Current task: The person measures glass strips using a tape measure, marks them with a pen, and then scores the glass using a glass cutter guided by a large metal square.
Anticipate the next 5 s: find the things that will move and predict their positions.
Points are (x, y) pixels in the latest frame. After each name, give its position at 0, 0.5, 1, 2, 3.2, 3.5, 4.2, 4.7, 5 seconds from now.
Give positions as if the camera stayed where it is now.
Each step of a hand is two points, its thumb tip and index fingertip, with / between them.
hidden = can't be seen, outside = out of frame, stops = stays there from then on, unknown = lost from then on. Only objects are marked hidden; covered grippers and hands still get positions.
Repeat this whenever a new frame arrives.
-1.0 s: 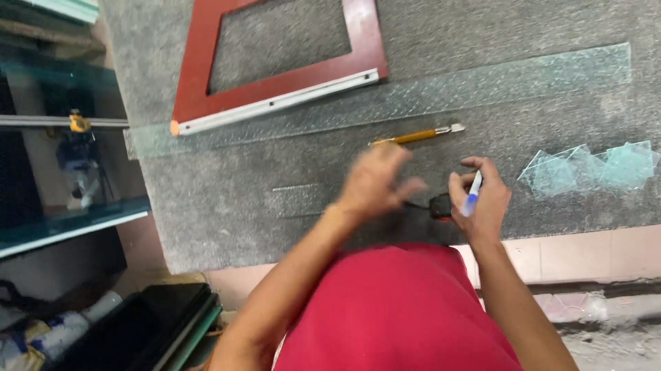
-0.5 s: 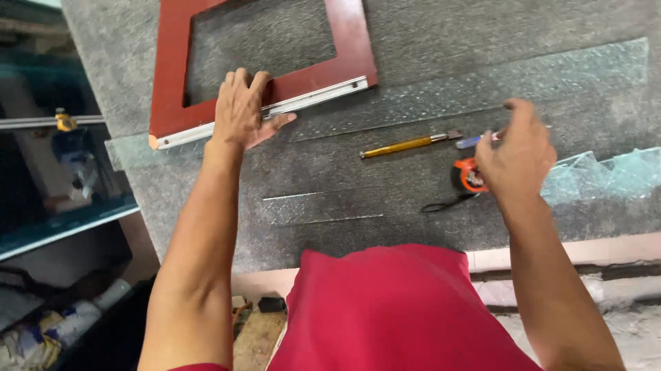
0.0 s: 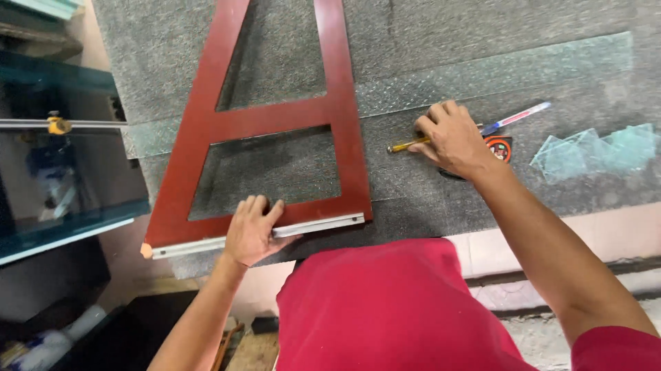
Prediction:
large red metal square: (274, 117) (268, 127) (277, 122) (277, 120) (269, 127) (266, 126) (257, 126) stops
yellow-handled glass cutter: (423, 140) (435, 139) (393, 202) (394, 201) (454, 252) (438, 245) (421, 219) (396, 211) (393, 207)
left hand: (296, 237)/(282, 206) (319, 230)/(311, 190) (327, 221)/(321, 192) (329, 219)/(323, 191) (324, 224)/(305, 182) (324, 223)/(305, 185) (323, 221)/(303, 194) (324, 220)/(301, 201) (324, 220)/(301, 201)
right hand: (413, 144)/(423, 128) (428, 152)/(437, 154) (371, 208)/(373, 211) (374, 206)/(374, 211) (444, 225)/(431, 230) (418, 228)/(421, 223) (401, 207)/(407, 202) (383, 194)/(386, 196) (381, 192)/(384, 195)

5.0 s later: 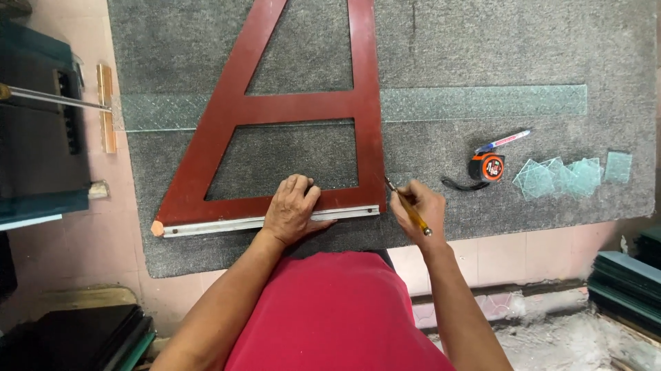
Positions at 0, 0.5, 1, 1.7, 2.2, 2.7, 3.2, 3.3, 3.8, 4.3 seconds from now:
large red metal square: (297, 107) (299, 109) (284, 121) (272, 108) (278, 104) (279, 105) (276, 104) (275, 105) (275, 103) (269, 104)
yellow-handled glass cutter: (409, 207) (411, 230) (412, 250) (372, 212) (377, 210) (373, 211) (375, 207) (375, 207) (399, 217) (386, 258)
left hand: (334, 218)/(313, 196) (336, 218)/(313, 197) (297, 236)/(274, 208) (283, 223)/(264, 195) (311, 223)/(306, 182) (326, 220)/(322, 190) stops
right hand: (395, 193)/(398, 196) (396, 213)/(402, 220) (403, 245)/(395, 242) (356, 221)/(354, 223) (354, 212)/(353, 215) (354, 213)/(351, 215) (355, 211)/(352, 214) (355, 211)/(352, 214) (381, 211)/(373, 219) (371, 240)/(372, 238)

